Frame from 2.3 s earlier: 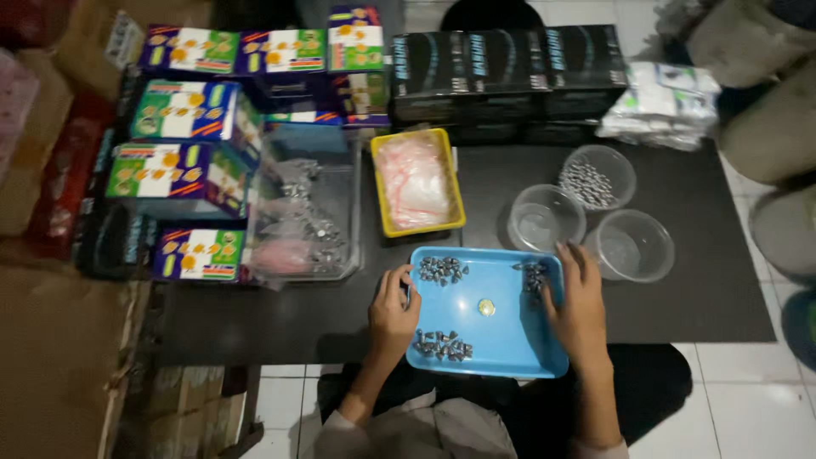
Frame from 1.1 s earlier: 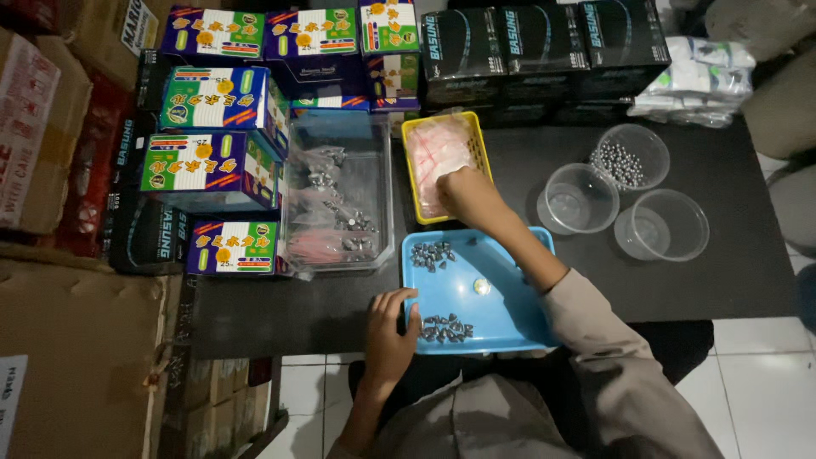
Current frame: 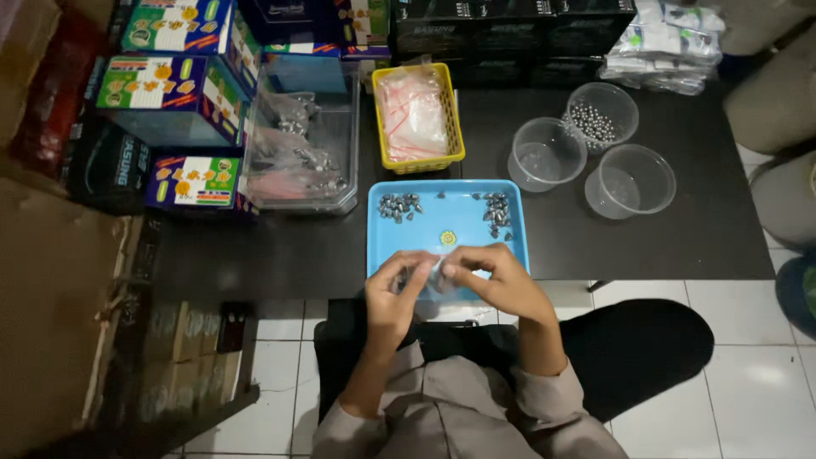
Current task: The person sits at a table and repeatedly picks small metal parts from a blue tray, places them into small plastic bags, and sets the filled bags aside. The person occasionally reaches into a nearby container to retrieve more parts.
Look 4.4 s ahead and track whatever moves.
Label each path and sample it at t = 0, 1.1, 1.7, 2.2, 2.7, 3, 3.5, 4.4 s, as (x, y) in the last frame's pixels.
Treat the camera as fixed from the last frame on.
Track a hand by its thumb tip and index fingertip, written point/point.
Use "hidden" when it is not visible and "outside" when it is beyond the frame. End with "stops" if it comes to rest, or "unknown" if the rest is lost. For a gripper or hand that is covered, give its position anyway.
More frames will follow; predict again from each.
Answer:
small clear zip bag: (433, 273) (422, 300) (427, 308) (406, 277) (394, 262) (398, 262) stops
left hand: (434, 265)/(436, 267) (424, 308)/(422, 300) (453, 329)/(448, 308) (441, 284)/(425, 281) (426, 255)/(406, 262) (429, 255)/(409, 261) (426, 259)/(413, 260) (424, 261)/(413, 260)
right hand: (439, 269)/(434, 277) (427, 310)/(429, 303) (422, 340)/(425, 330) (459, 268)/(452, 263) (442, 289)/(436, 273) (436, 289)/(435, 276) (434, 260)/(440, 249) (415, 249)/(417, 243)

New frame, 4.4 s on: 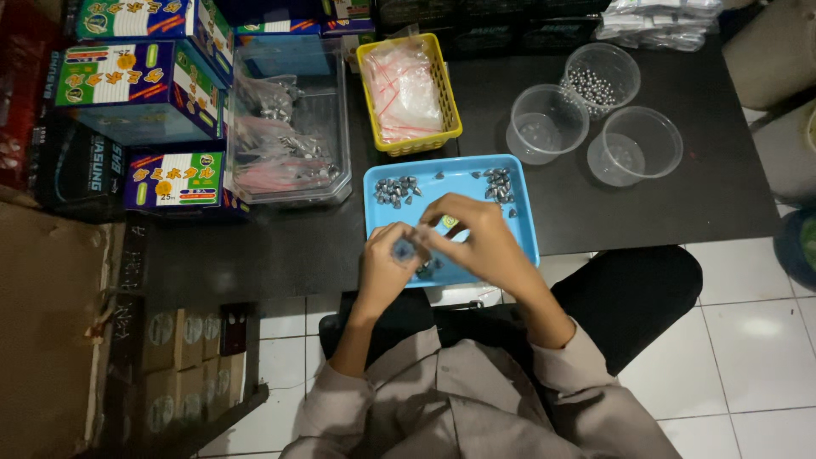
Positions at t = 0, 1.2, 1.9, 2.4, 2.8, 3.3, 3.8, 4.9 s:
small clear zip bag: (403, 250) (401, 243) (393, 242) (384, 238) (385, 237) (391, 239) stops
left hand: (425, 247)/(414, 246) (415, 241)/(408, 241) (424, 230)/(410, 237) (413, 222)/(398, 234) (414, 223)/(398, 235) (421, 228)/(405, 236) (413, 237)/(407, 234) (422, 228)/(407, 236)
right hand: (417, 234)/(419, 228) (416, 248)/(405, 236) (431, 231)/(427, 224) (435, 277)/(431, 277) (429, 287)/(432, 275) (430, 239)/(427, 233) (394, 235)/(394, 228) (422, 293)/(422, 280)

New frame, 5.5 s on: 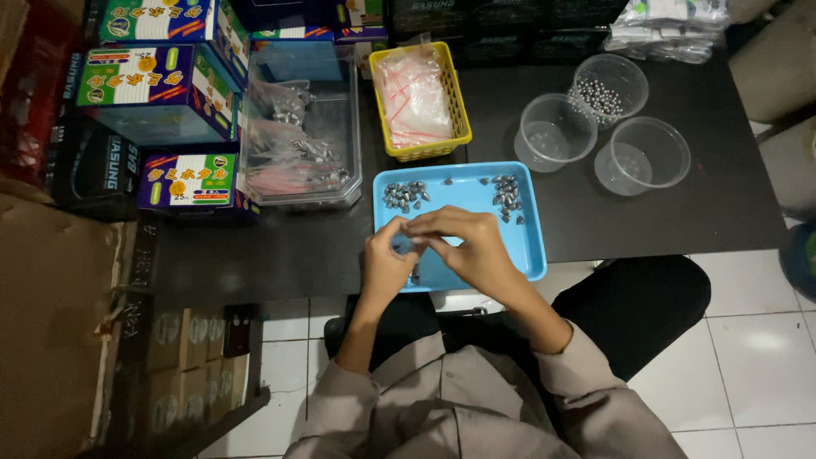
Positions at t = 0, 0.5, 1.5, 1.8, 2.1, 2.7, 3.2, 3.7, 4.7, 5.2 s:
bunch of small metal parts: (416, 275) (416, 275) (416, 275) (399, 244) stops
right hand: (412, 237)/(404, 232) (397, 242)/(395, 223) (426, 279)/(415, 274) (429, 272)/(424, 268) (427, 277)/(422, 272) (431, 277)/(428, 271) stops

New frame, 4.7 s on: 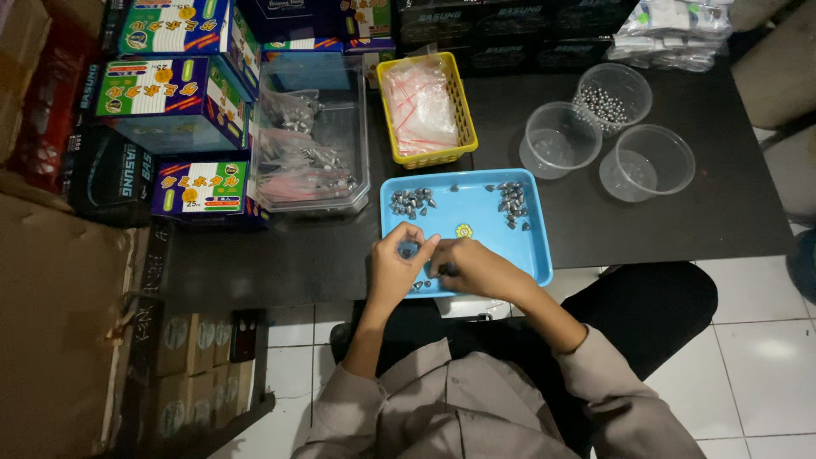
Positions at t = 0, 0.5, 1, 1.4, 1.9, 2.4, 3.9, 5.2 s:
small clear zip bag: (408, 249) (408, 248) (409, 248) (408, 252) (407, 248) (407, 250) (410, 254) (393, 238)
bunch of small metal parts: (408, 251) (408, 251) (409, 250) (409, 253) (408, 251) (408, 252) (411, 258) (394, 242)
left hand: (437, 239)/(421, 246) (437, 239)/(421, 246) (429, 245)/(417, 246) (430, 241)/(422, 246) (435, 239)/(421, 246) (437, 239)/(422, 246) (423, 254)/(420, 249) (421, 227)/(408, 235)
right hand: (442, 282)/(439, 278) (442, 279)/(436, 279) (421, 245)/(414, 240) (406, 242)/(406, 231) (410, 300)/(405, 279) (425, 291)/(423, 290) (416, 241)/(410, 239) (425, 278)/(416, 276)

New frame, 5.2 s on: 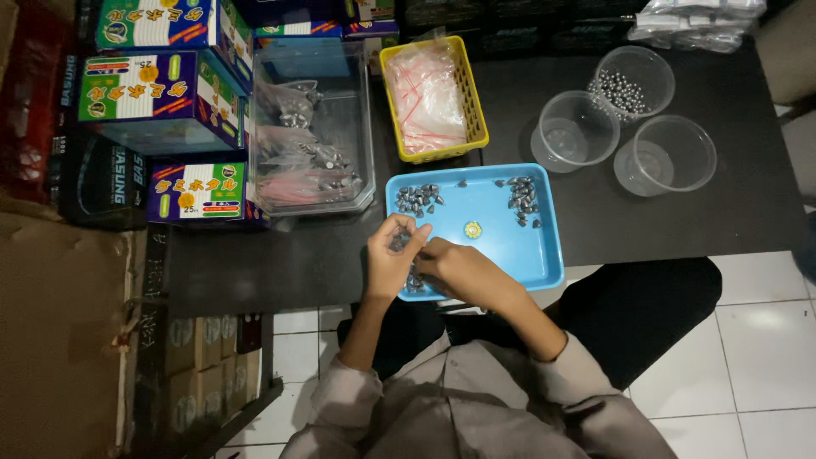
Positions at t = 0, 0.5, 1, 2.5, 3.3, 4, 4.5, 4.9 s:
left hand: (428, 227)/(414, 236) (442, 236)/(423, 237) (445, 250)/(421, 237) (435, 245)/(414, 247) (431, 263)/(422, 243) (423, 243)/(422, 242) (419, 238)/(421, 239) (429, 248)/(418, 243)
right hand: (431, 279)/(423, 276) (438, 269)/(436, 249) (448, 270)/(445, 258) (466, 228)/(459, 214) (464, 230)/(461, 223) (440, 278)/(434, 271) (417, 302)/(415, 291) (433, 277)/(429, 275)

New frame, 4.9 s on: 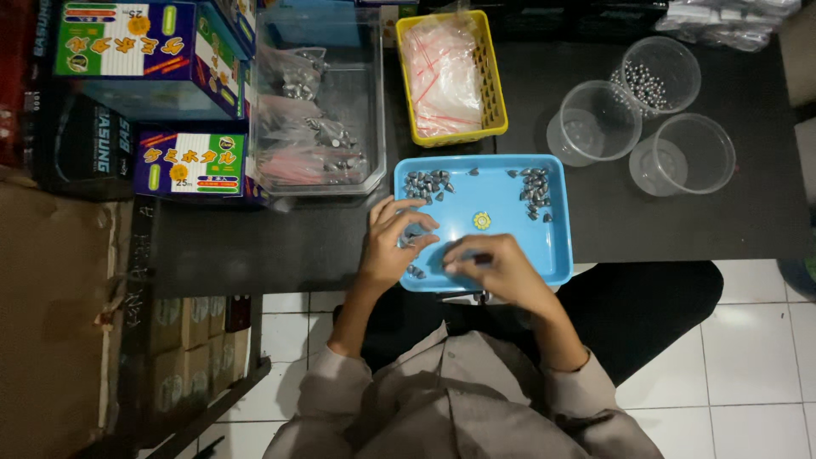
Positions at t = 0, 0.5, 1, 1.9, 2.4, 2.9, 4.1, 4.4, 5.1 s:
right hand: (445, 268)/(442, 266) (419, 234)/(414, 226) (442, 255)/(440, 249) (415, 299)/(415, 281) (441, 259)/(434, 254) (417, 238)/(408, 225) (414, 285)/(414, 280) (414, 297)/(415, 289) (425, 241)/(413, 237)

